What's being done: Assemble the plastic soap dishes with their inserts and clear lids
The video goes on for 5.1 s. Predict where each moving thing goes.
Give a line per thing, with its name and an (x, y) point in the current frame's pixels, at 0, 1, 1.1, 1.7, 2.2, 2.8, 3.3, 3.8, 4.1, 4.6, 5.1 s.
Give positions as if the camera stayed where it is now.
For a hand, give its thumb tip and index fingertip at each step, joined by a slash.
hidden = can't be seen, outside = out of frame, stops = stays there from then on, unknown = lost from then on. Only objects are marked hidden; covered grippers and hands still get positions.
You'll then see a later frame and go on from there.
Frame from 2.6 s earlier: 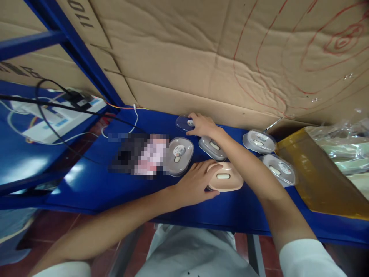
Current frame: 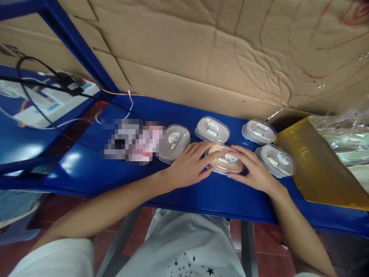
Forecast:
peach soap dish insert: (224, 160) (240, 140) stops
clear lid with sticker: (226, 158) (242, 137) stops
grey soap dish insert: (174, 145) (186, 140) (190, 142) (201, 147) (199, 149) (202, 148) (205, 148) (208, 145) (209, 143) (209, 143) (204, 141)
clear lid with sticker: (174, 141) (186, 136) (190, 139) (201, 144) (187, 129) (186, 136) (193, 131) stops
grey soap dish insert: (275, 162) (271, 159) (274, 160) (258, 160) (257, 160) (255, 161) (255, 161) (253, 155) (253, 154) (258, 149) (261, 144)
clear lid with sticker: (277, 159) (273, 156) (276, 157) (263, 157) (268, 150) (276, 153) hidden hidden hidden hidden hidden
left hand: (212, 166)/(224, 153) (192, 143)/(192, 132) (196, 148)/(198, 138) (201, 159)/(202, 144) (199, 143)/(195, 130) (205, 155)/(201, 149) (205, 164)/(206, 151) (208, 154)/(206, 147) (205, 150)/(208, 145) (207, 152)/(209, 145) (198, 152)/(210, 150)
right hand: (229, 174)/(227, 152) (258, 158)/(259, 143) (270, 157)/(271, 143) (257, 166)/(257, 149) (263, 156)/(264, 145) (250, 165)/(250, 156) (249, 169)/(250, 158) (251, 164)/(248, 159) (249, 165)/(246, 156) (258, 158)/(254, 149) (260, 152)/(253, 144)

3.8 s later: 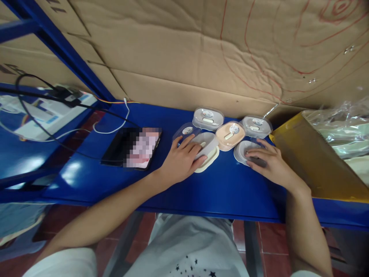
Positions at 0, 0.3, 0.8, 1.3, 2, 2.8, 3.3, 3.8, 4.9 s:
peach soap dish insert: (229, 135) (229, 135) (229, 135) (229, 135) (228, 142) (221, 158) (222, 154) (221, 153) (234, 124)
grey soap dish insert: (204, 147) (205, 145) (205, 145) (200, 143) (195, 143) stops
cream soap dish base: (208, 161) (208, 161) (208, 161) (208, 161) (202, 164) (193, 172) stops
grey soap dish insert: (250, 154) (250, 153) (254, 147) (257, 142) (259, 144) (263, 147) stops
left hand: (204, 156)/(203, 149) (201, 152)/(204, 147) (203, 154)/(206, 146) (195, 155)/(206, 152) (203, 158)/(207, 155) (203, 161)/(208, 157) (207, 174)/(211, 159) (206, 172)/(211, 159) (206, 170)/(210, 160)
right hand: (248, 163)/(246, 158) (247, 164)/(243, 156) (255, 156)/(250, 148) (257, 151)/(249, 143) (226, 147)/(222, 134) (221, 170)/(219, 161) (226, 164)/(223, 163) (225, 160)/(223, 161) (207, 131)/(205, 119)

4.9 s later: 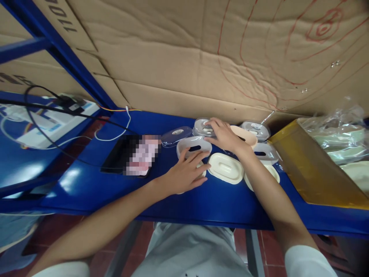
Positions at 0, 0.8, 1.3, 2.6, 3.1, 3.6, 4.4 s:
grey soap dish insert: (194, 148) (194, 148) (186, 154) stops
grey soap dish insert: (205, 129) (209, 133) (211, 148) (208, 146) (206, 145) (208, 147) (210, 148)
clear lid with sticker: (205, 125) (209, 129) (215, 144) (201, 126) stops
left hand: (205, 176)/(210, 167) (205, 174)/(210, 164) (203, 168)/(210, 157) stops
right hand: (206, 137)/(204, 126) (213, 139)/(210, 124) (218, 158)/(213, 140) (211, 158)/(217, 157) (210, 156)/(211, 153) (210, 152)/(207, 149) (214, 147)/(213, 147)

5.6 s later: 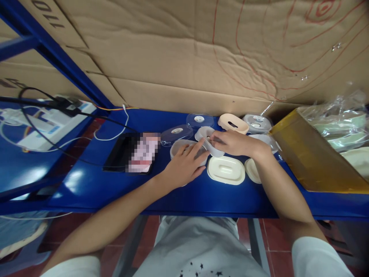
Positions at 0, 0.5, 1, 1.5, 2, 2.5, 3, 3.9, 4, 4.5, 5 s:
right hand: (212, 144)/(212, 145) (210, 144)/(212, 146) (211, 142)/(212, 144) (211, 144)/(213, 148) (214, 143)/(212, 145) (210, 150)/(210, 148) (215, 150)/(223, 153) (219, 149)/(225, 151) (219, 148)/(224, 150) (221, 140)/(217, 139) (216, 148)/(212, 145)

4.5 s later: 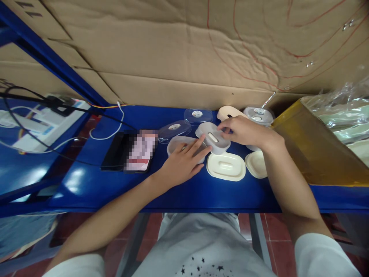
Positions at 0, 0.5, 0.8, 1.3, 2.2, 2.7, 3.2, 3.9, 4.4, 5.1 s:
peach soap dish insert: (229, 115) (229, 115) (229, 115) (229, 115) (231, 117) (231, 124) stops
grey soap dish insert: (213, 137) (208, 133) (203, 131) (202, 127) (213, 131) stops
cream soap dish base: hidden hidden (203, 137) (201, 136) (201, 143) (191, 142) (190, 139) (189, 139) (189, 138) (188, 135)
left hand: (200, 162)/(209, 148) (202, 161)/(211, 144) (202, 158)/(210, 138) (202, 158)/(211, 141) (202, 156)/(201, 151) (202, 154)/(205, 147) (201, 154)/(204, 144) (202, 155)/(205, 145) stops
right hand: (220, 135)/(216, 134) (215, 144)/(211, 141) (212, 138)/(206, 135) (214, 128)/(208, 127) (229, 122)/(225, 117) (248, 108)/(242, 106) (253, 123)/(253, 105) (255, 123)/(250, 123) (242, 130)/(240, 120) (255, 111)/(249, 111)

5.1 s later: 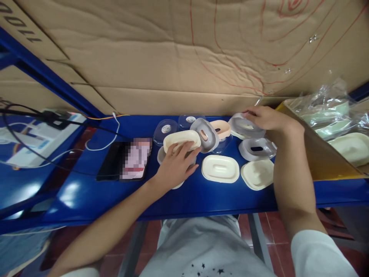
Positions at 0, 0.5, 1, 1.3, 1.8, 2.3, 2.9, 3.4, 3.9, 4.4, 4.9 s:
cream soap dish base: (220, 168) (220, 168) (220, 168) (220, 168) (211, 175) (210, 174) (210, 175) (210, 175) (210, 176) stops
cream soap dish base: (177, 181) (177, 181) (178, 171) (182, 170) (194, 169) (167, 189) (168, 182) (167, 182) stops
grey soap dish insert: (204, 135) (204, 135) (204, 135) (204, 135) (204, 135) (204, 135) (204, 135) (220, 164) (209, 171) stops
left hand: (195, 162)/(199, 149) (182, 148)/(186, 137) (178, 186)/(180, 177) (171, 185)/(173, 184) (181, 185)/(185, 184) (151, 209)/(156, 205) (180, 198)/(189, 189) (189, 191)/(197, 183) (193, 190)/(195, 175) (193, 189)/(196, 178) (199, 189)/(197, 181)
right hand: (243, 115)/(239, 115) (229, 131)/(217, 128) (227, 163)/(223, 164) (223, 171)/(218, 167) (222, 169)/(216, 165) (216, 180)/(210, 165) (210, 149)/(208, 139) (234, 176)/(226, 167) (228, 187)/(214, 182) (226, 193)/(212, 187) (225, 190)/(213, 184)

